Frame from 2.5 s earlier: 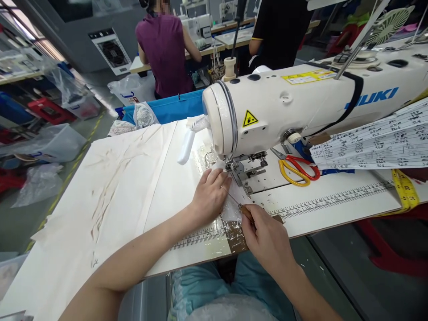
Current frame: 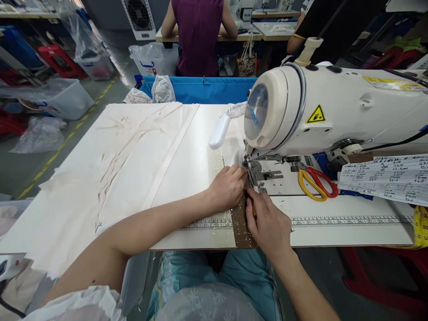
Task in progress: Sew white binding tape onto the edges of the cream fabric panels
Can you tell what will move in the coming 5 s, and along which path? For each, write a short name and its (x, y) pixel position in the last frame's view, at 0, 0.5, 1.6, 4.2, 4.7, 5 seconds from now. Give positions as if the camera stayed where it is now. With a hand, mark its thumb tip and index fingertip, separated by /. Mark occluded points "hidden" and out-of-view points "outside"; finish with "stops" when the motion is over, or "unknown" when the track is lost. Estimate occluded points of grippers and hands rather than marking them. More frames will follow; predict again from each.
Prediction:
wooden-handled awl: (253, 196) (251, 185) (249, 207) hidden hidden hidden
cream fabric panel: (232, 153) (233, 149) (233, 140) (233, 140) hidden hidden
cream fabric panel: (136, 160) (136, 160) (123, 184) (264, 225) (264, 219) (264, 214)
white binding tape: (251, 183) (253, 183) (267, 222) stops
left hand: (244, 185)/(246, 175) (240, 180)/(244, 171) (87, 200)/(97, 200) (247, 193)/(247, 176) (248, 195)/(248, 181) (248, 195)/(249, 181)
right hand: (250, 199)/(247, 190) (248, 201)/(245, 188) (238, 213)/(237, 207) unknown

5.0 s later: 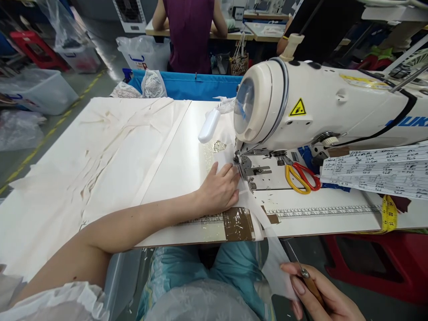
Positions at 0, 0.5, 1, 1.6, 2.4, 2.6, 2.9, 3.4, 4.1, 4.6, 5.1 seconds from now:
wooden-handled awl: hidden (287, 251) (260, 238) (264, 241) (265, 242) (264, 237) (264, 237) (278, 242) (261, 196) (247, 184) (247, 183)
cream fabric panel: (253, 207) (253, 209) (243, 213) (245, 214) (245, 212) (244, 209) (244, 205) (250, 208) (248, 197) (241, 192) (241, 193)
left hand: (238, 189)/(240, 176) (239, 189)/(240, 176) (230, 175)/(235, 170) (232, 178)/(236, 170) (233, 181)/(237, 170) (234, 185)/(239, 173) (236, 187)/(240, 175) (233, 176)/(237, 171) (233, 166)/(232, 169) stops

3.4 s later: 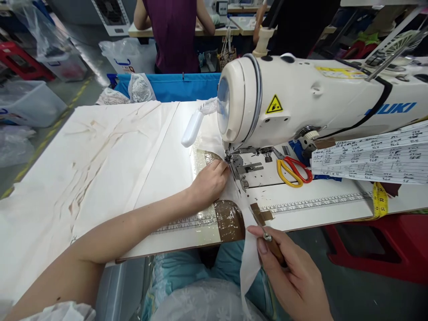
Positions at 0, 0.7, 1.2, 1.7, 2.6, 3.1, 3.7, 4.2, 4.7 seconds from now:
wooden-handled awl: (269, 240) (252, 194) (239, 183) (238, 181) (237, 180) (237, 177) (236, 178) (236, 177) (268, 246)
cream fabric panel: (242, 207) (241, 196) (234, 192) (233, 192) (233, 192) (232, 188) (232, 188) (232, 188) (249, 220)
left hand: (225, 176)/(229, 170) (224, 166)/(224, 168) (225, 163)/(223, 167) (226, 165)/(224, 167) (224, 164)/(224, 167) (220, 165)/(222, 165) (221, 165)/(219, 166) (228, 167)/(228, 169) (228, 177)/(232, 174)
right hand: (257, 242)/(245, 226) (252, 200)/(249, 186) (243, 190)/(238, 181) (244, 191)/(239, 181) (242, 189)/(238, 179) (243, 189)/(238, 179) (243, 190)/(239, 180) (243, 190)/(239, 180) (265, 251)/(255, 243)

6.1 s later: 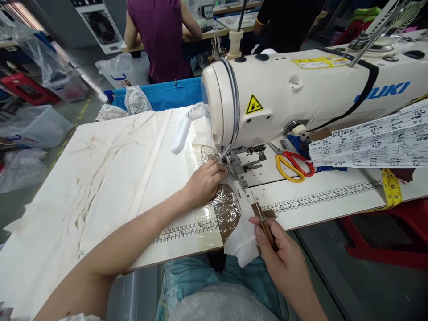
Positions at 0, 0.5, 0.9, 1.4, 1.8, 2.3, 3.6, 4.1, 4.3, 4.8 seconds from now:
wooden-handled awl: (264, 226) (255, 210) (249, 200) (246, 196) (226, 200) (244, 193) (233, 180) stops
cream fabric panel: (243, 220) (238, 216) (235, 211) (229, 207) (218, 211) (229, 203) (224, 197) stops
left hand: (217, 176)/(229, 176) (218, 178)/(228, 175) (219, 181)/(228, 176) (221, 180)/(224, 171) (223, 176)/(223, 175) (223, 165)/(222, 169) stops
right hand: (256, 228)/(249, 221) (250, 211)/(243, 208) (245, 201)/(239, 199) (242, 199)/(236, 195) (228, 206)/(216, 195) (243, 197)/(241, 187) (239, 190)/(236, 181) stops

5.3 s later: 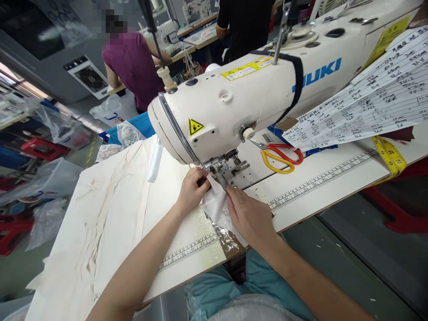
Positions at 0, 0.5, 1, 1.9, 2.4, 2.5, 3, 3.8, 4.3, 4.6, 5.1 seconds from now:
wooden-handled awl: (223, 185) (223, 185) (223, 185) (222, 185) (222, 186) (223, 186) (223, 185) (250, 230) (245, 220) (241, 218) (234, 216)
cream fabric panel: (217, 203) (216, 203) (216, 203) (216, 203) (215, 204) (216, 204) (217, 205) (234, 228) (234, 225) (232, 222) (226, 210)
left hand: (209, 177)/(210, 179) (208, 176)/(210, 178) (208, 177)/(209, 179) (209, 176)/(209, 178) (207, 177)/(208, 178) (206, 177)/(207, 178) (207, 179)/(212, 182) (214, 197)/(221, 184) (218, 198)/(220, 182) (221, 203)/(222, 185) (223, 208)/(225, 190)
right hand: (231, 196)/(227, 188) (232, 198)/(227, 189) (231, 196)/(227, 189) (231, 196)/(227, 189) (232, 196)/(227, 190) (231, 196)/(227, 189) (230, 195)/(227, 187) (258, 240)/(248, 229) (252, 226)/(245, 217) (247, 223)/(240, 215) (241, 221)/(233, 213)

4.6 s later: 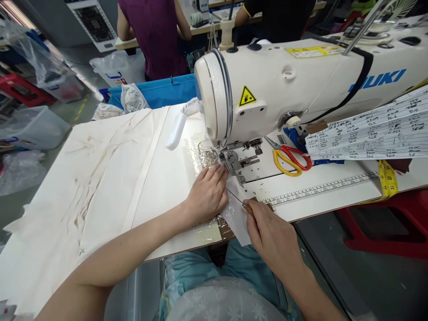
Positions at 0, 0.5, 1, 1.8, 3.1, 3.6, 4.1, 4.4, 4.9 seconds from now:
wooden-handled awl: (245, 206) (239, 202) (235, 191) (259, 199) (261, 204) (228, 184) (225, 177) (225, 187) (349, 202)
cream fabric panel: (235, 208) (229, 196) (223, 189) (217, 173) (202, 154) (201, 150) (200, 146) (198, 141) (201, 159)
white binding tape: hidden hidden hidden (247, 210) (244, 210) (234, 178) (235, 176) (234, 181) (245, 217)
left hand: (226, 188)/(230, 172) (227, 194)/(232, 177) (220, 181)/(225, 168) (228, 188)/(228, 174) (227, 187)/(227, 170) (222, 179)/(224, 169) (219, 175)/(222, 165) (216, 172)/(222, 164) (285, 175)/(284, 162)
right hand: (251, 211)/(244, 203) (245, 208)/(237, 200) (241, 196)/(233, 191) (257, 205)/(253, 198) (255, 204)/(251, 192) (228, 191)/(223, 184) (228, 190)/(223, 179) (232, 199)/(225, 185) (342, 204)/(333, 200)

